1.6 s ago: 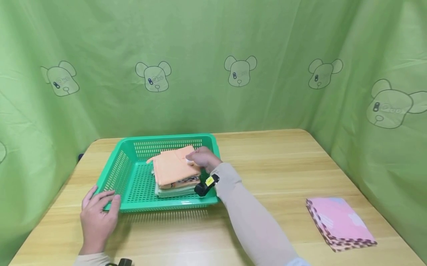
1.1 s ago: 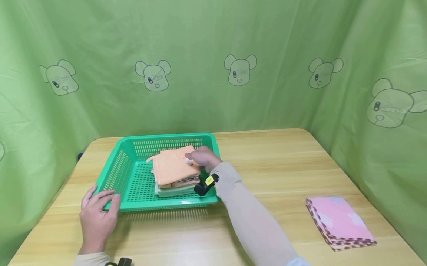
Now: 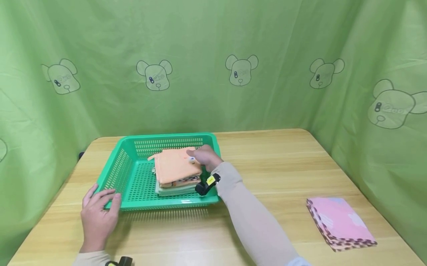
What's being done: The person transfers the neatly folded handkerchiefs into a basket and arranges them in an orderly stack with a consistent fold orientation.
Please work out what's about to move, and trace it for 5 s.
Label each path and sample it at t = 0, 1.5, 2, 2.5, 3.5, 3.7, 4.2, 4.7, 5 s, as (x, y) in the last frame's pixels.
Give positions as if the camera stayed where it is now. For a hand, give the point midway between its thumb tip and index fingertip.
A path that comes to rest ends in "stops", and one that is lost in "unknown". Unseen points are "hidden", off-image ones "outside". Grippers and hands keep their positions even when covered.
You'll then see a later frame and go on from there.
folded pink handkerchief with checkered trim: (341, 222) (341, 222) (341, 222) (341, 222) (341, 222) (341, 222) (341, 222) (333, 220) (328, 221)
right hand: (204, 153) (220, 133) (244, 133) (263, 139) (295, 157) (308, 166) (335, 177) (341, 194) (336, 194)

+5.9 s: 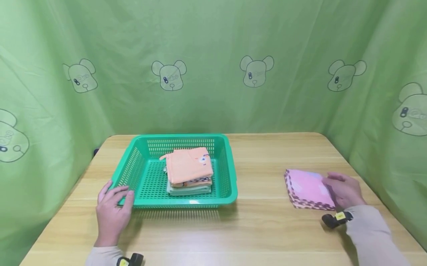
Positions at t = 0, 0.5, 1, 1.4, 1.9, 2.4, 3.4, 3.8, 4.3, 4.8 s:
folded pink handkerchief with checkered trim: (310, 188) (310, 189) (309, 188) (306, 185) (303, 183) (304, 175) (303, 168) (301, 166) (294, 161) (288, 159)
right hand: (330, 176) (332, 183) (324, 182) (320, 177) (319, 172) (318, 164) (314, 156) (312, 154) (306, 150) (300, 149)

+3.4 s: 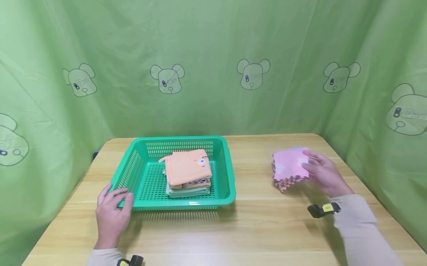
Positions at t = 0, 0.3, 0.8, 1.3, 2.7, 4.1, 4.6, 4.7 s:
folded pink handkerchief with checkered trim: (292, 166) (289, 164) (283, 160) (278, 158) (264, 150) (249, 141) (238, 140) (236, 140)
right hand: (310, 156) (309, 154) (303, 151) (297, 149) (284, 140) (270, 130) (260, 129) (257, 129)

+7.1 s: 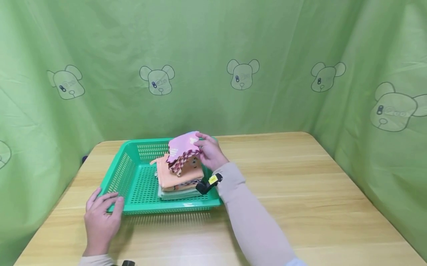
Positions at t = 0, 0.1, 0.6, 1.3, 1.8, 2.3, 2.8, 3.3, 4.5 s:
folded pink handkerchief with checkered trim: (185, 149) (184, 150) (179, 151) (175, 162) (180, 162) stops
right hand: (205, 138) (204, 139) (198, 141) (197, 157) (204, 159) (206, 164) (207, 164) (203, 157) (261, 152)

